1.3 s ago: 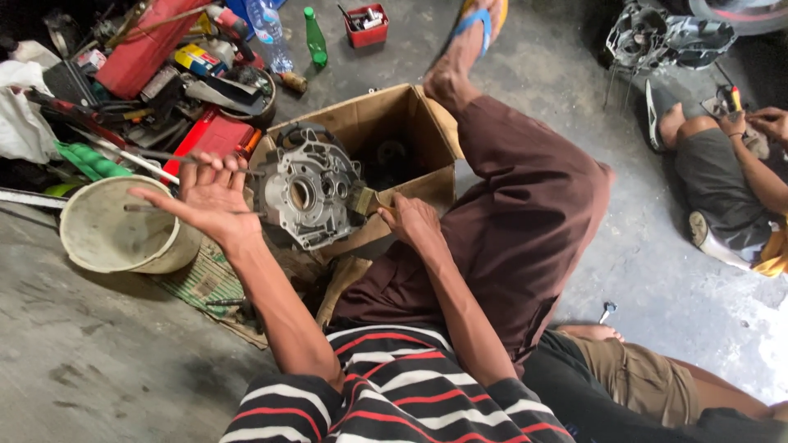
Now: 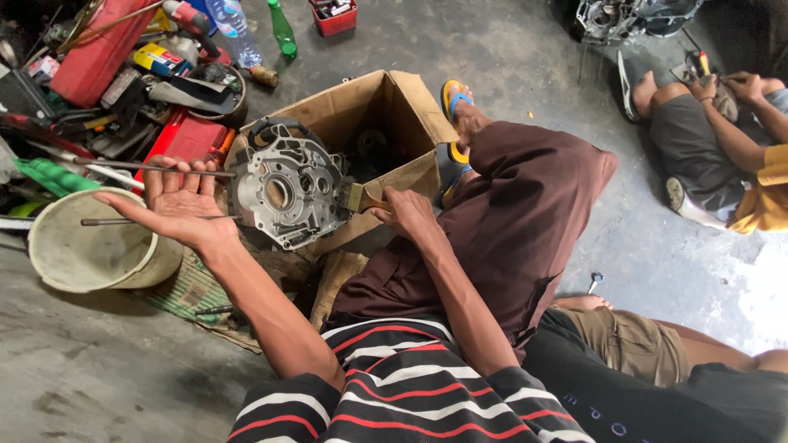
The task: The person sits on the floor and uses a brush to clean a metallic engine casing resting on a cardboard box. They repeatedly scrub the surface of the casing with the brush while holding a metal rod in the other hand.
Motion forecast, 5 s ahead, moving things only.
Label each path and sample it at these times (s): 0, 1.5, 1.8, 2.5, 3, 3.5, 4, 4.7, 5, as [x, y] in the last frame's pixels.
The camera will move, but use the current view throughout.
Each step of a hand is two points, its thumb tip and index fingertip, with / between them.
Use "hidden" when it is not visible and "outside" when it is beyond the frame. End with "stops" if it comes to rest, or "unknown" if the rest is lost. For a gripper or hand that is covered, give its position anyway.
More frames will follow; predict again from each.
silver engine casing with long studs: [291, 192] [290, 190] [288, 189] [286, 192] [288, 191] [277, 201] [272, 199] [287, 184] [293, 189]
wooden-handled paintbrush: [364, 201] [360, 201] [361, 202] [363, 204] [363, 203] [337, 180] [343, 187] [332, 174] [343, 180]
left hand: [101, 200]/[172, 175] [120, 180]/[163, 163] [118, 182]/[168, 170] [117, 182]/[171, 173] [116, 179]/[169, 168] [95, 221]/[152, 192] [86, 229]/[146, 197] [102, 177]/[168, 149] [119, 187]/[187, 154]
right hand: [373, 210]/[394, 205] [370, 212]/[390, 205] [368, 212]/[388, 206] [370, 216]/[392, 211] [376, 213]/[386, 207] [348, 196]/[355, 196] [353, 199]/[356, 192] [343, 185]/[345, 180] [355, 192]/[357, 186]

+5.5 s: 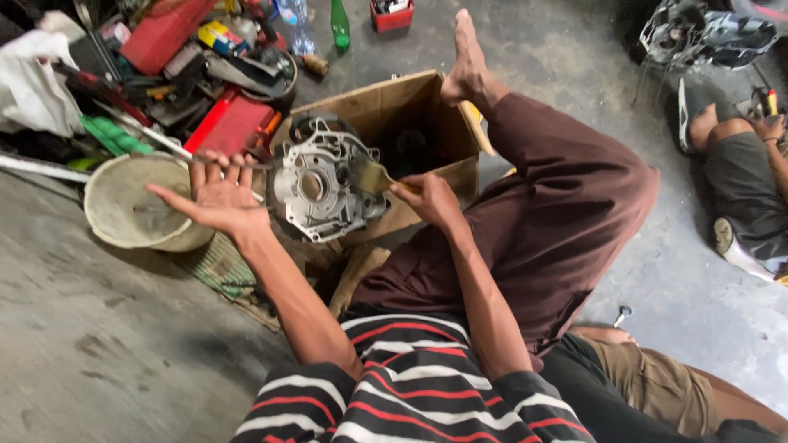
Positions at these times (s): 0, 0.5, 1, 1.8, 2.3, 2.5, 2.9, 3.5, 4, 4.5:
silver engine casing with long studs: [324, 183] [310, 181] [307, 170] [286, 178] [268, 183] [281, 180] [291, 181] [289, 183] [293, 178] [300, 180]
wooden-handled paintbrush: [382, 182] [383, 180] [385, 180] [385, 184] [382, 182] [387, 179] [385, 172] [374, 176] [359, 127] [370, 109]
left hand: [153, 192]/[215, 163] [139, 219]/[186, 183] [132, 207]/[197, 171] [114, 228]/[164, 191] [77, 260]/[131, 207] [83, 252]/[135, 198] [107, 221]/[161, 188] [112, 220]/[174, 186] [108, 215]/[173, 181] [110, 226]/[161, 188]
right hand: [391, 189]/[392, 187] [392, 186]/[392, 185] [394, 187]/[396, 188] [393, 191]/[399, 196] [391, 190]/[399, 196] [394, 187]/[405, 196] [394, 183]/[400, 185] [390, 185]/[392, 192] [350, 168]/[372, 165] [365, 163]/[379, 153]

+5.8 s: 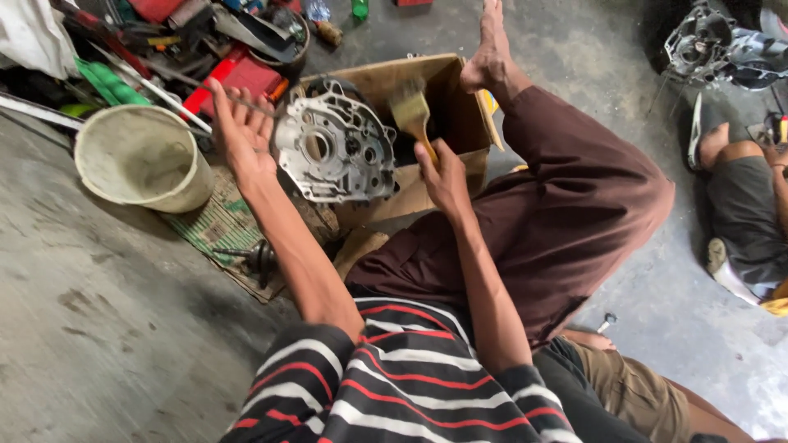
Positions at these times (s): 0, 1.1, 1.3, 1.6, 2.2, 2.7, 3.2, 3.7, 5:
wooden-handled paintbrush: [415, 123] [395, 170] [395, 176] [402, 175] [398, 185] [400, 179] [397, 180] [395, 169] [408, 178]
left hand: [211, 84]/[236, 93] [202, 112]/[228, 118] [208, 104]/[233, 112] [209, 105]/[234, 111] [208, 105]/[234, 115] [210, 112]/[236, 118] [209, 113]/[233, 121] [211, 112]/[233, 119] [222, 106]/[245, 113]
right hand: [417, 150]/[422, 162] [404, 178]/[410, 178] [406, 180]/[412, 175] [410, 181]/[419, 176] [410, 189]/[436, 199] [413, 178]/[434, 185] [408, 182]/[431, 192] [407, 178]/[427, 189] [419, 183]/[440, 192]

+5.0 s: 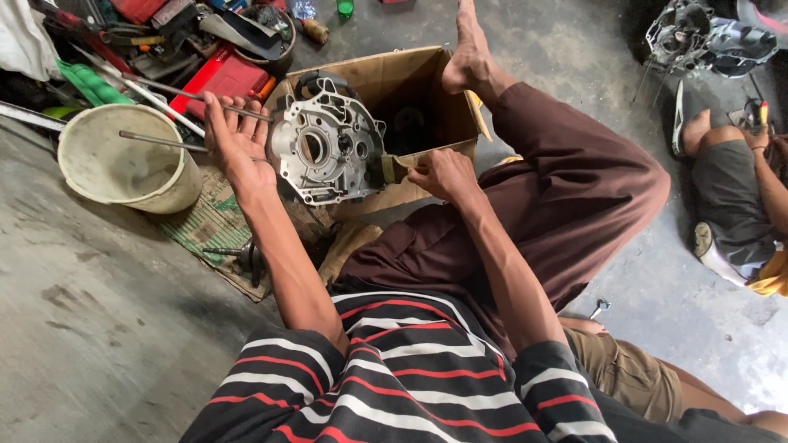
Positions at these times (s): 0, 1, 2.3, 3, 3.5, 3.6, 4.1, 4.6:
left hand: [206, 94]/[229, 102] [194, 107]/[217, 113] stops

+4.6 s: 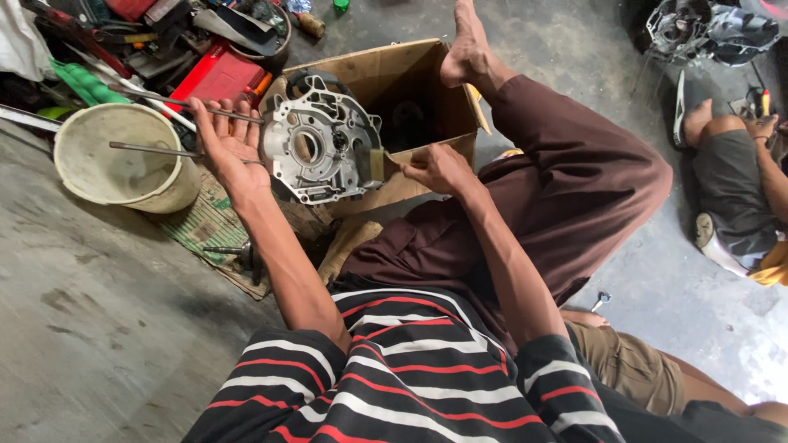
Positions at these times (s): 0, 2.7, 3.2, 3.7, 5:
wooden-handled paintbrush: [387, 166] [352, 140] stops
left hand: [191, 102]/[216, 108] [206, 101]/[225, 103] [211, 103]/[231, 104] [204, 90]/[226, 92] [214, 86]/[235, 85]

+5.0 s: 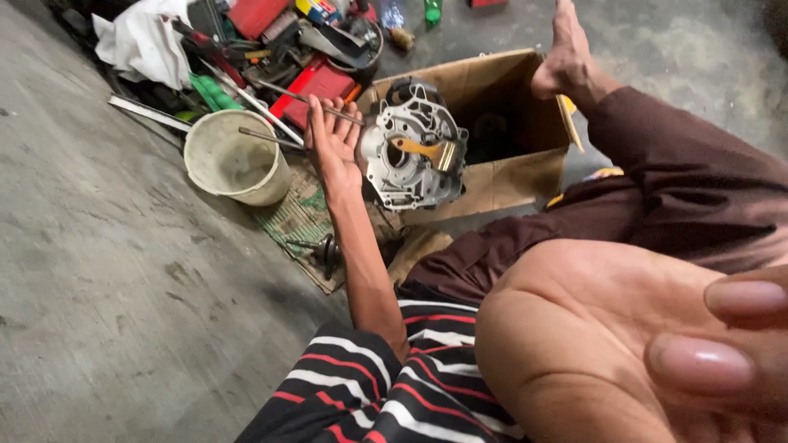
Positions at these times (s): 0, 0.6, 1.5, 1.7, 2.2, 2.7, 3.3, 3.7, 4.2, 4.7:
wooden-handled paintbrush: [432, 153] [432, 153] [432, 153] [432, 153] [446, 153] [460, 154] [477, 170] [460, 155] [430, 153] [403, 151]
left hand: [313, 104]/[330, 102] [315, 106]/[332, 109] [300, 108]/[320, 107] [301, 108]/[322, 110] [305, 103]/[327, 107] [297, 105]/[321, 110] [305, 105]/[325, 106] [299, 108]/[319, 108] stops
right hand: [547, 72]/outside [541, 75]/[540, 30] [547, 92]/[572, 96] [509, 124]/[514, 116] [399, 159]/[404, 142] [465, 141]/[478, 128] [488, 177]/[516, 191] [470, 170]/[474, 160] [418, 153]/[431, 147] [406, 159]/[408, 140]

